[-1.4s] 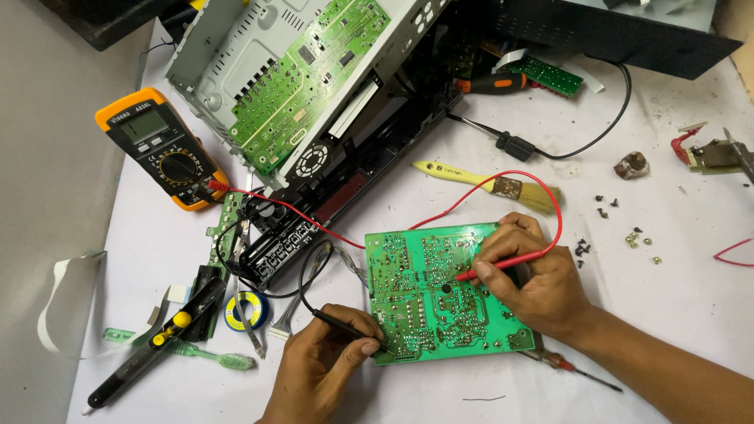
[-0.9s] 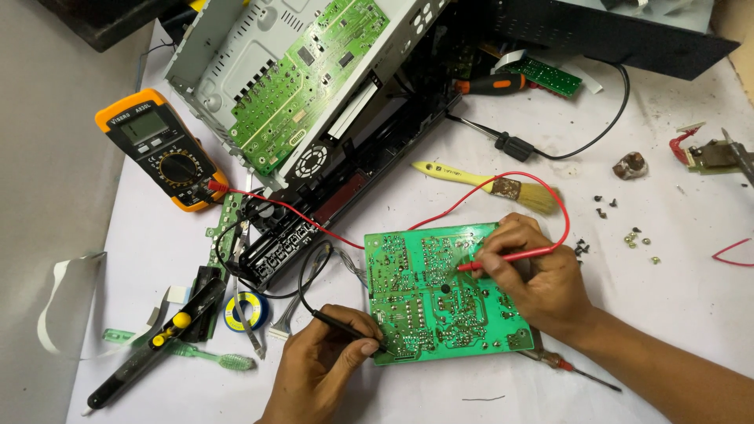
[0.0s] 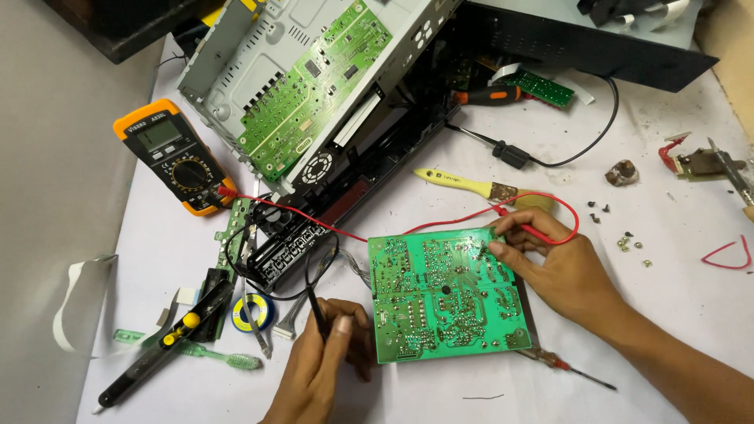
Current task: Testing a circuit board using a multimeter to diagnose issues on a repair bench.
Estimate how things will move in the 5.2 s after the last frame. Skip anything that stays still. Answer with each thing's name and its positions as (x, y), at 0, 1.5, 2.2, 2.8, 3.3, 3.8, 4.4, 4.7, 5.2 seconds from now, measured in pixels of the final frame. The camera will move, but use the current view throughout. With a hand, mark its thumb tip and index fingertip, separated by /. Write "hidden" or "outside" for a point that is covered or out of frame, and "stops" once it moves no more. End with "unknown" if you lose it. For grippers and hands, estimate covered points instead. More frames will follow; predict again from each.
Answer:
green power supply circuit board: (447, 294) (418, 333) (419, 336) (418, 337) (419, 336) (420, 339) (433, 338) (441, 319) (434, 294)
red multimeter probe: (525, 227) (505, 297) (488, 295) (488, 295) (489, 296) (495, 292) (508, 273) (520, 262) (523, 251)
black multimeter probe: (318, 316) (297, 286) (310, 290) (316, 287) (316, 285) (309, 290) (287, 312) (289, 315) (310, 304)
left hand: (344, 316)/(365, 325) (329, 301)/(325, 300) (327, 296)/(335, 305) (330, 297)/(341, 297) (334, 299)/(336, 293) (326, 301)/(338, 293) (335, 324)/(321, 349) (338, 323)/(320, 344) (372, 340)/(325, 334)
right hand: (494, 247)/(500, 235) (501, 360)/(512, 330) (490, 373)/(480, 326) (488, 373)/(472, 321) (490, 377)/(472, 319) (497, 371)/(475, 315) (520, 340)/(490, 301) (529, 324)/(504, 281) (505, 261)/(501, 262)

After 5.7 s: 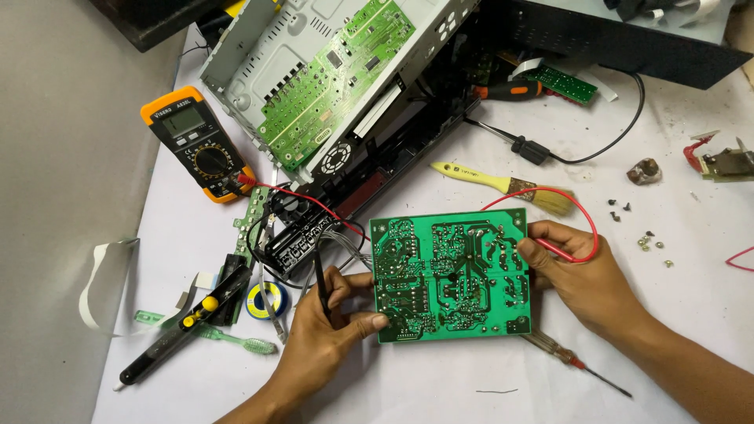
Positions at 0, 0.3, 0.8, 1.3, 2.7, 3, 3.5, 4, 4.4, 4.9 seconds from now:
red multimeter probe: (547, 246) (541, 248) (542, 247) (535, 241) (553, 217) (548, 220) (542, 221) (542, 226) stops
black multimeter probe: (320, 284) (324, 285) (322, 282) (330, 297) (357, 230) (341, 262) (365, 285) (370, 283) stops
left hand: (382, 319)/(342, 307) (382, 323)/(343, 308) (381, 318)/(340, 308) (362, 314)/(359, 306) (363, 233)/(367, 230) (346, 266)/(352, 260) (385, 293)/(380, 288) (390, 294)/(383, 288) (392, 295)/(381, 293) (394, 297)/(385, 298)
right hand: (520, 243)/(517, 251) (513, 248)/(512, 242) (508, 246)/(507, 241) (509, 241)/(502, 236) (537, 215)/(530, 220) (534, 216)/(528, 221) (526, 222)/(524, 220) (534, 225)/(525, 224) (531, 226)/(520, 226) (532, 227)/(518, 227)

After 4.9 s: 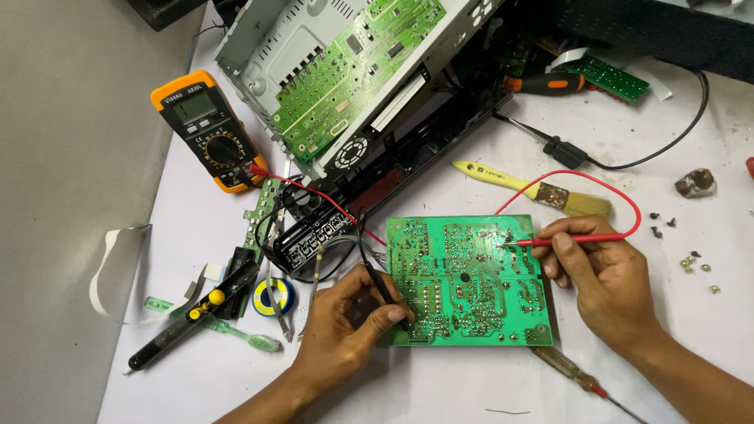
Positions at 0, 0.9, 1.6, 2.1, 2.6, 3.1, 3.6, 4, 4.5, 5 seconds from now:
red multimeter probe: (567, 240) (550, 245) (526, 259) (524, 260) (532, 258) (531, 257) (519, 311) (499, 324) stops
right hand: (559, 238)/(543, 236) (539, 249)/(530, 236) (522, 263)/(507, 246) (519, 266)/(502, 247) (526, 261)/(511, 247) (526, 261)/(509, 247) (509, 314)/(496, 296) (489, 332)/(472, 311) stops

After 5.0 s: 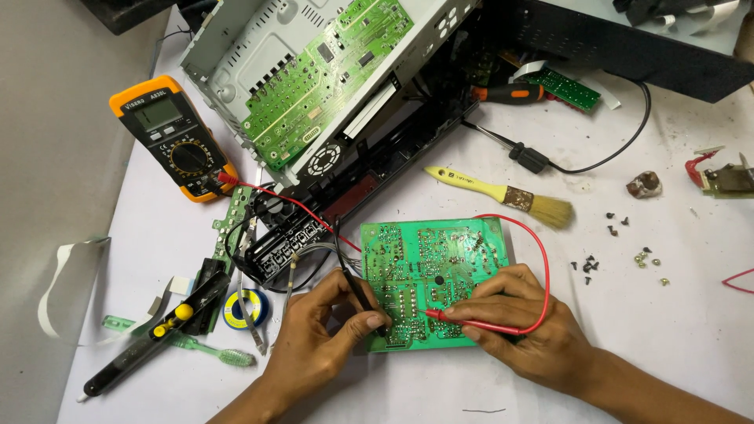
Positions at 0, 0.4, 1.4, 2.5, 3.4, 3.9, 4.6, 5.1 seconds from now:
red multimeter probe: (474, 323) (474, 324) (474, 321) (493, 276) stops
black multimeter probe: (359, 297) (360, 297) (360, 297) (360, 295) (319, 259) stops
left hand: (384, 314)/(373, 317) (384, 314)/(373, 317) (383, 312)/(374, 316) (383, 312)/(372, 315) (334, 264)/(330, 261) (336, 266)/(332, 262) (337, 266)/(336, 258) (338, 266)/(337, 257)
right hand: (464, 331)/(451, 309) (463, 331)/(451, 314) (466, 328)/(452, 306) (489, 279)/(475, 266) stops

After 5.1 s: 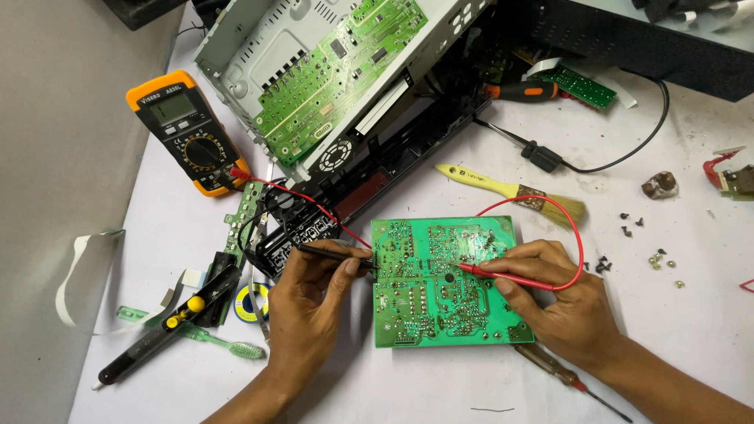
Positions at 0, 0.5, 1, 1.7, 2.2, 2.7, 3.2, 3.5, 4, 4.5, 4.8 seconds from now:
red multimeter probe: (505, 277) (506, 277) (506, 280) (501, 282) (525, 252) (516, 266) (481, 290) stops
black multimeter probe: (335, 256) (335, 256) (335, 254) (336, 256) (336, 256) (341, 260) (349, 265) (350, 266) (339, 265) (328, 263) (319, 275)
left hand: (350, 263)/(349, 254) (351, 262)/(350, 255) (350, 263)/(349, 254) (355, 264)/(351, 254) (353, 264)/(349, 256) (356, 269)/(354, 258) (365, 275)/(363, 265) (366, 276)/(364, 265) (355, 274)/(353, 266) (342, 272)/(344, 271) (334, 266)/(351, 273)
right hand: (501, 278)/(485, 265) (501, 278)/(486, 267) (500, 283)/(487, 267) (494, 287)/(483, 268) (523, 256)/(508, 242) (514, 270)/(495, 256) (483, 297)/(464, 273) (479, 297)/(458, 274) stops

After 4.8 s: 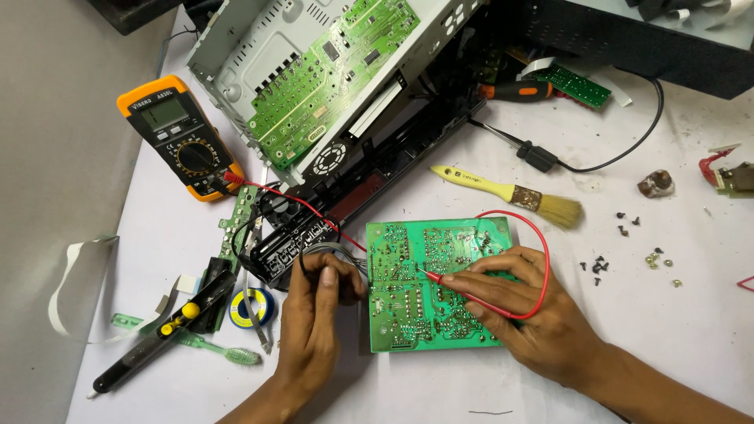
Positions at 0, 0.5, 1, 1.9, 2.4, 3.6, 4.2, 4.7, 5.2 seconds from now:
red multimeter probe: (472, 296) (473, 295) (470, 290) (495, 339) (495, 339) (498, 326) (548, 239) (549, 278) (550, 242)
black multimeter probe: (312, 279) (310, 278) (312, 278) (312, 277) (313, 277) (313, 279) (311, 290) (336, 303) (336, 304)
left hand: (328, 270)/(345, 276) (324, 271)/(350, 277) (328, 272)/(351, 276) (327, 273)/(350, 276) (330, 275)/(353, 278) (327, 276)/(356, 284) (327, 292)/(338, 305) (399, 320)/(365, 275) (398, 320)/(364, 273)
right hand: (472, 305)/(448, 280) (472, 305)/(448, 278) (471, 301)/(451, 273) (491, 340)/(467, 336) (490, 340)/(465, 336) (494, 330)/(469, 322) (540, 244)/(519, 226) (541, 258)/(525, 292) (552, 221)/(524, 246)

